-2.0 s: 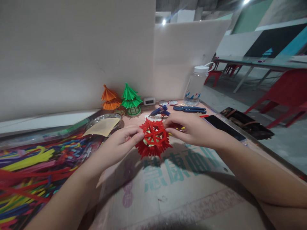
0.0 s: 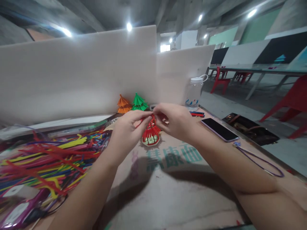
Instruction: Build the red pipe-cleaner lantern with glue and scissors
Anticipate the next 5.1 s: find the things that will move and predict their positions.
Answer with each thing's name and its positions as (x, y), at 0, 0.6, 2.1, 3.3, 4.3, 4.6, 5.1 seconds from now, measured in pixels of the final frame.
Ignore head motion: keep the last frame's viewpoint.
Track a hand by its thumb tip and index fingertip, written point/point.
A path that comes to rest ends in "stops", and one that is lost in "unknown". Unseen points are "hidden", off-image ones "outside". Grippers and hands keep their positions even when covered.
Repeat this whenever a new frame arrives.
scissors with yellow and red handles: (172, 123) (172, 123) (174, 133) (168, 154) (168, 153) (168, 153) (178, 140)
long red pipe cleaner: (154, 116) (189, 144) (161, 122) (171, 137) (170, 136) (167, 136) (161, 143)
left hand: (152, 119)/(155, 115) (160, 150)/(163, 145) (144, 138)/(144, 138) (154, 147)/(155, 151) (154, 147)/(158, 149) (153, 147)/(157, 148) (148, 142)/(149, 144)
right hand: (158, 117)/(156, 119) (163, 145)/(162, 145) (177, 134)/(174, 126) (164, 160)/(159, 150) (166, 162)/(159, 150) (164, 162)/(159, 150) (174, 140)/(170, 138)

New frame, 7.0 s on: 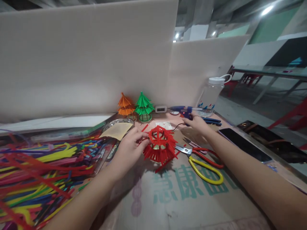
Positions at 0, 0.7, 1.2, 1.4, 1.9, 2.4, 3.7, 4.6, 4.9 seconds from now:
red pipe-cleaner lantern: (160, 146) (155, 154) (155, 153) (155, 153) (155, 153) (155, 153) (151, 151) stops
blue hot glue gun: (182, 111) (185, 134) (179, 143) (179, 143) (180, 142) (184, 140) hidden (190, 135) (190, 134)
left hand: (147, 139)/(150, 142) (144, 142)/(148, 145) (146, 144)/(149, 144) (147, 144)/(149, 144) (147, 144)/(149, 144) (147, 144)/(149, 144) (141, 141)/(145, 143) stops
right hand: (182, 119)/(183, 119) (184, 143)/(183, 137) (176, 151)/(186, 141) (174, 149)/(182, 139) stops

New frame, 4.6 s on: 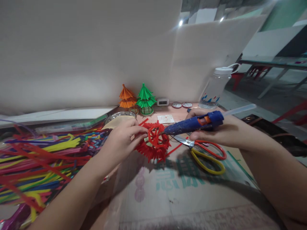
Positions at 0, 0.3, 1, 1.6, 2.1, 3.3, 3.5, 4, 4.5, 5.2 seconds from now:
red pipe-cleaner lantern: (155, 142) (155, 142) (155, 142) (157, 140) (157, 142) (157, 142) (158, 141) (160, 143) stops
blue hot glue gun: (197, 123) (196, 123) (196, 124) (194, 103) (176, 113) stops
short red pipe-cleaner piece: (143, 122) (143, 122) (143, 122) (143, 121) (130, 115) (162, 119) (162, 119) (162, 125) stops
left hand: (144, 133)/(147, 134) (144, 132)/(148, 134) (144, 133)/(148, 134) (146, 130)/(149, 133) (134, 126)/(137, 129) (149, 122)/(150, 116) (146, 132)/(149, 128) (154, 133)/(153, 135) (156, 135)/(156, 139) (154, 134)/(153, 143)
right hand: (185, 138)/(188, 128) (184, 138)/(189, 129) (184, 139)/(187, 130) (186, 110)/(186, 116) (175, 117)/(176, 116) (170, 120)/(167, 122) (170, 120)/(166, 121) (168, 123)/(164, 125) (171, 128)/(167, 133) (171, 124)/(166, 128)

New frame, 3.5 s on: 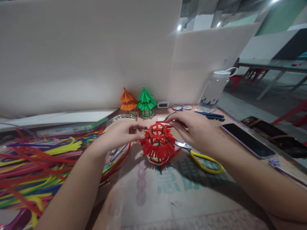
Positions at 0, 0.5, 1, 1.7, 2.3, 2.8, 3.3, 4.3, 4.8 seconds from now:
short red pipe-cleaner piece: (163, 122) (162, 127) (163, 130) (162, 129) (162, 129) (162, 130) (160, 130) hidden hidden
left hand: (147, 135)/(150, 131) (155, 136)/(154, 138) (157, 138)/(157, 141) (155, 136)/(154, 146) (157, 131)/(151, 143) (156, 129)/(148, 142) (157, 134)/(152, 143) (156, 133)/(153, 142) (151, 132)/(151, 137)
right hand: (171, 123)/(167, 124) (169, 126)/(165, 128) (172, 131)/(167, 135) (172, 127)/(167, 131) (172, 129)/(167, 134) (174, 125)/(169, 125) (170, 128)/(163, 132) (171, 125)/(167, 124) (182, 110)/(181, 113)

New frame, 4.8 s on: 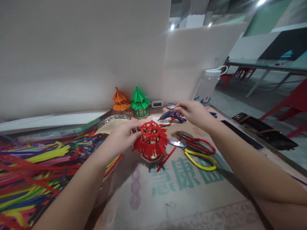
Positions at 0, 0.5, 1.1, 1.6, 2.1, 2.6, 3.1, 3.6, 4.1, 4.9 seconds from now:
red pipe-cleaner lantern: (151, 141) (150, 140) (153, 139) (149, 144) (148, 147) stops
blue hot glue gun: (172, 115) (172, 114) (172, 115) (187, 98) (186, 122) (180, 125) (176, 125) (178, 123) (179, 123) (186, 116)
left hand: (144, 133)/(145, 138) (141, 124)/(142, 123) (156, 136)/(151, 110) (150, 147)/(153, 116) (145, 132)/(151, 133) (144, 131)/(147, 133) stops
right hand: (176, 109)/(175, 112) (181, 114)/(183, 117) (174, 120)/(174, 116) (181, 106)/(177, 103) (191, 134)/(181, 131) (183, 136)/(183, 130) (179, 137)/(177, 127) (177, 137)/(175, 127) (178, 138)/(176, 128) (184, 128)/(179, 124)

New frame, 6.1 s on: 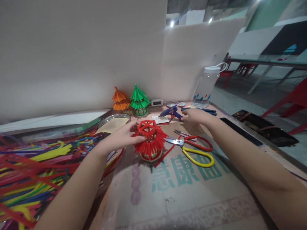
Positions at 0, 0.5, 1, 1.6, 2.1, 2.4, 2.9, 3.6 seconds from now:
left hand: (147, 138)/(148, 128) (138, 119)/(137, 116) (144, 126)/(149, 125) (144, 128)/(146, 131) (145, 131)/(148, 133) (142, 130)/(148, 134) (144, 139)/(142, 114) (147, 139)/(150, 132)
right hand: (182, 118)/(184, 118) (161, 131)/(163, 129) (154, 131)/(152, 133) (153, 134)/(150, 137) (153, 135)/(149, 138) (153, 135)/(149, 138) (155, 129)/(152, 131) (158, 122)/(158, 127)

